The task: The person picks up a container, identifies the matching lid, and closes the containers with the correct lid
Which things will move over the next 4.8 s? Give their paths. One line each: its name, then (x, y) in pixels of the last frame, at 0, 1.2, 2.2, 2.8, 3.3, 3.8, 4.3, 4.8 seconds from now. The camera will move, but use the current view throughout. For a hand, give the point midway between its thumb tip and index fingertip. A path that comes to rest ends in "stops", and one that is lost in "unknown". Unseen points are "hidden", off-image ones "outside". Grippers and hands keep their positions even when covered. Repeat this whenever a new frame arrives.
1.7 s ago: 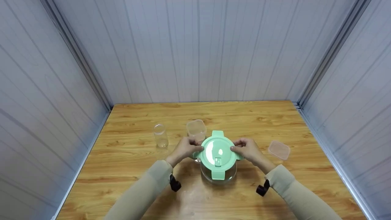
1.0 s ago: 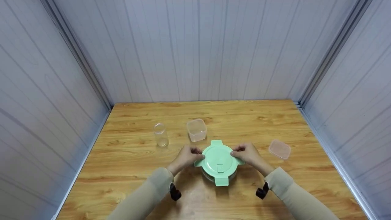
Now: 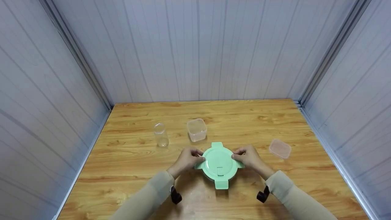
left hand: (202, 156) (206, 150) stops

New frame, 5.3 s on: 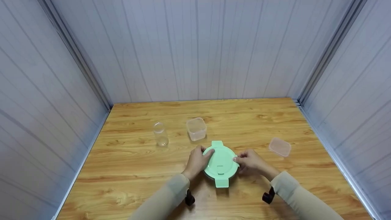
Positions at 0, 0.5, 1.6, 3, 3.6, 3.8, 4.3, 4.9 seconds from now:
left hand: (209, 150) (208, 150) (208, 150) (208, 150) (202, 152) (199, 155) (199, 161) (200, 163)
right hand: (231, 160) (230, 157) (222, 149) stops

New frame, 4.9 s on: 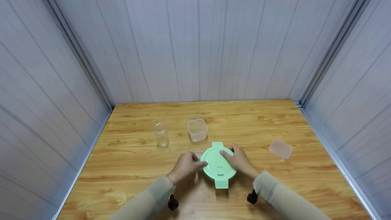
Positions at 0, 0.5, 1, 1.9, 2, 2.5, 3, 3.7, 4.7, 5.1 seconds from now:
left hand: (201, 163) (202, 162) (202, 162) (204, 159) (204, 158) (206, 161) (207, 159) (208, 154) (205, 156) (207, 161)
right hand: (222, 151) (222, 151) (223, 151) (223, 150) (223, 151) (221, 149) (225, 151) (232, 154) (227, 142) (222, 144)

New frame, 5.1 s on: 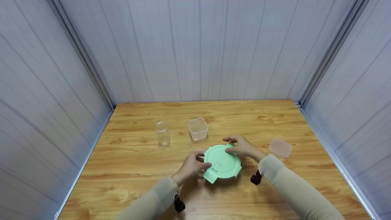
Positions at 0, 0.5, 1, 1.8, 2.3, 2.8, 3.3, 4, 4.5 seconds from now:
left hand: (208, 159) (208, 157) (206, 152) (208, 148) (212, 145) (215, 147) stops
right hand: (222, 143) (224, 147) (228, 149) (231, 151) (235, 150) (236, 153) stops

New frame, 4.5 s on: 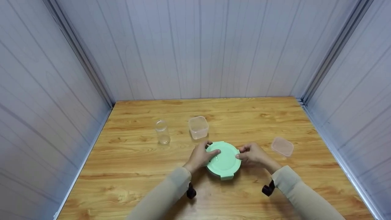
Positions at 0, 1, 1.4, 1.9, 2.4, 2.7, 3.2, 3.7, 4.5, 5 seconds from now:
left hand: (215, 147) (215, 147) (215, 146) (214, 144) (207, 147) (205, 150) (206, 155) (204, 158) stops
right hand: (236, 155) (233, 155) (234, 153) (230, 145) (225, 144) stops

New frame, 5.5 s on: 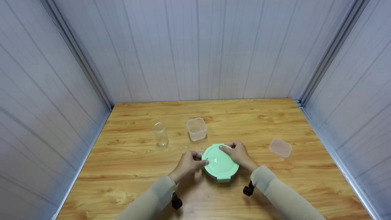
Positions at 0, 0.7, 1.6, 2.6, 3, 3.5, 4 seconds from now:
round green lid with locking tabs: (221, 161) (221, 161) (221, 161) (221, 161) (222, 159) (226, 147) (227, 139)
round glass bowl: (221, 170) (221, 170) (221, 169) (221, 169) (222, 167) (225, 155) (227, 148)
left hand: (205, 159) (204, 158) (206, 157) (206, 157) (207, 154) (210, 141) (212, 134)
right hand: (222, 147) (223, 146) (229, 153) (230, 156) (233, 153) (235, 141) (238, 133)

